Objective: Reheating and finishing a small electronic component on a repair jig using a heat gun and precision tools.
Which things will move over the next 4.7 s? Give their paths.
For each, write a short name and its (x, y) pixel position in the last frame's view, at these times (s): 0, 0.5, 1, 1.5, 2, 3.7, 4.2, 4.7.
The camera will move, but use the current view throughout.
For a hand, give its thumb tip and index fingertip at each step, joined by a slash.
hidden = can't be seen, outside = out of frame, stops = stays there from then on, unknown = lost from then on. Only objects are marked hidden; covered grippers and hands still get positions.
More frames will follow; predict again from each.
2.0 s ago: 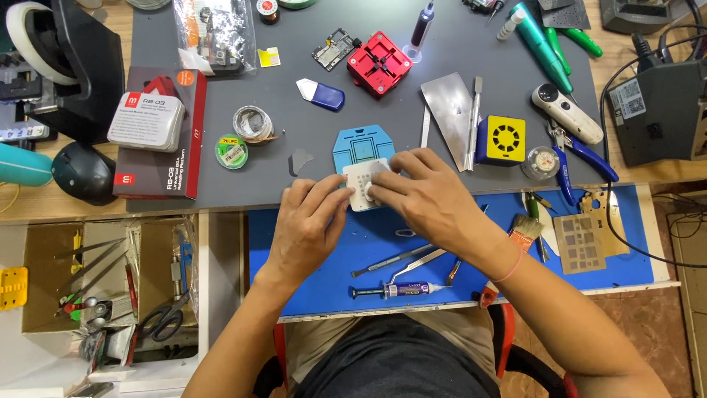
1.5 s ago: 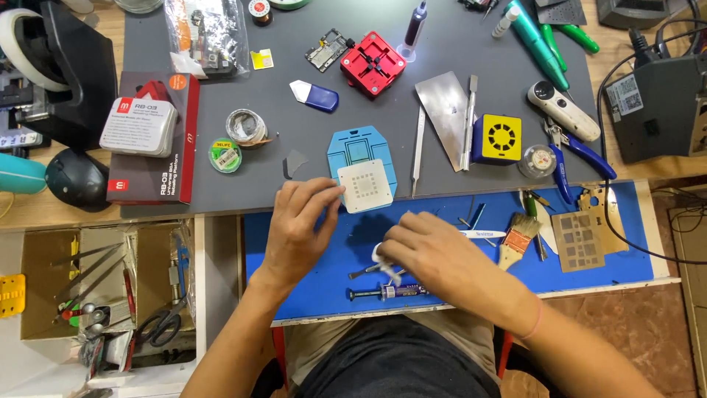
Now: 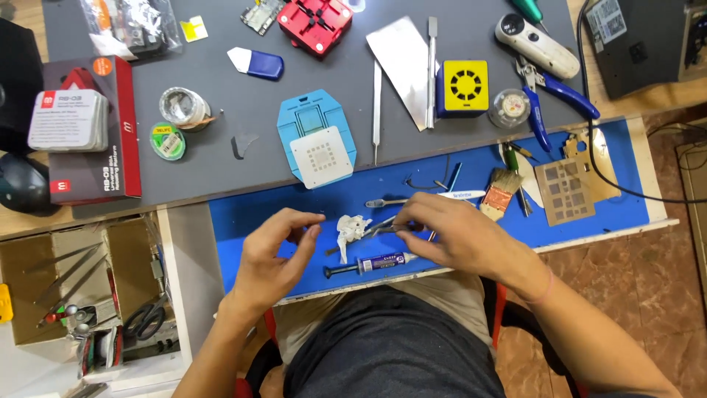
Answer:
curved metal tweezers: (389, 226) (316, 212) (228, 148) (233, 121) (235, 119) (260, 126) (254, 123) (253, 122)
left hand: (320, 229)/(329, 220) (310, 224)/(326, 208) (223, 150)/(219, 131) (242, 123)/(226, 106) (235, 116)/(222, 105) (263, 125)/(239, 116) stops
right hand: (400, 237)/(398, 227) (352, 255)/(348, 248) (337, 192)/(303, 94) (326, 184)/(330, 76) (370, 184)/(402, 92) unknown

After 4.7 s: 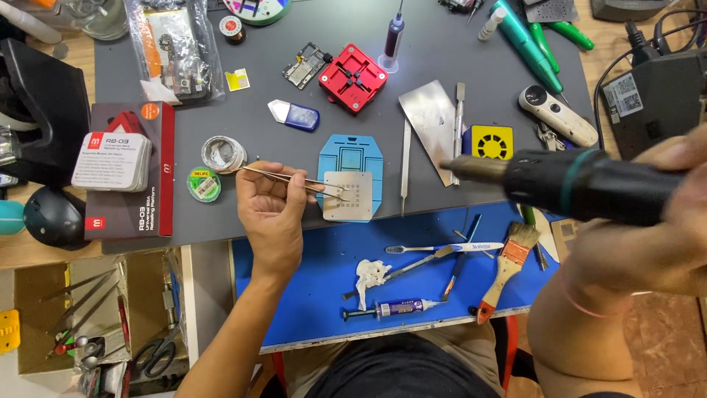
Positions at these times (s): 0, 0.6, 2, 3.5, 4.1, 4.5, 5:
black and teal heat gun: hidden (515, 192) (471, 172) (461, 169) stops

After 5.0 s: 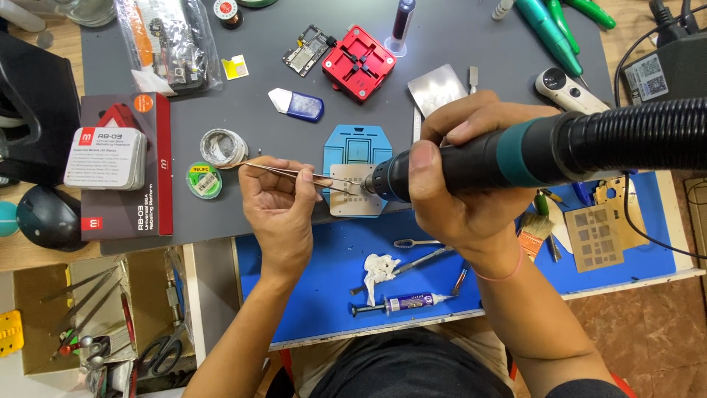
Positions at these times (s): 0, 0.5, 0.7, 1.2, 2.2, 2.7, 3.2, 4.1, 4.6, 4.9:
right hand: (424, 141)/(471, 133) (427, 139)/(472, 132) (427, 140)/(472, 131) (428, 140)/(476, 131) (427, 144)/(476, 135) (431, 144)/(480, 135) stops

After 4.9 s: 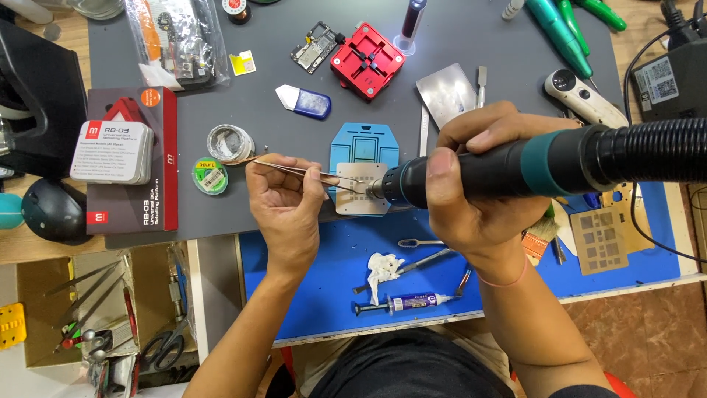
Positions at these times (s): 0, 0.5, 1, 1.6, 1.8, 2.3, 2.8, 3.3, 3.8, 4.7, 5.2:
black and teal heat gun: (503, 170) (501, 168) (498, 163) (498, 162) (497, 161) (495, 160) (494, 159) (492, 158) (488, 159) stops
right hand: (444, 147)/(496, 139) (444, 145)/(492, 139) (442, 139)/(490, 134) (443, 137)/(491, 132) (442, 138)/(490, 131) (440, 137)/(488, 130) (438, 138)/(487, 129) (435, 138)/(483, 128) (433, 137)/(482, 130) (434, 142)/(481, 136) (430, 145)/(478, 135)

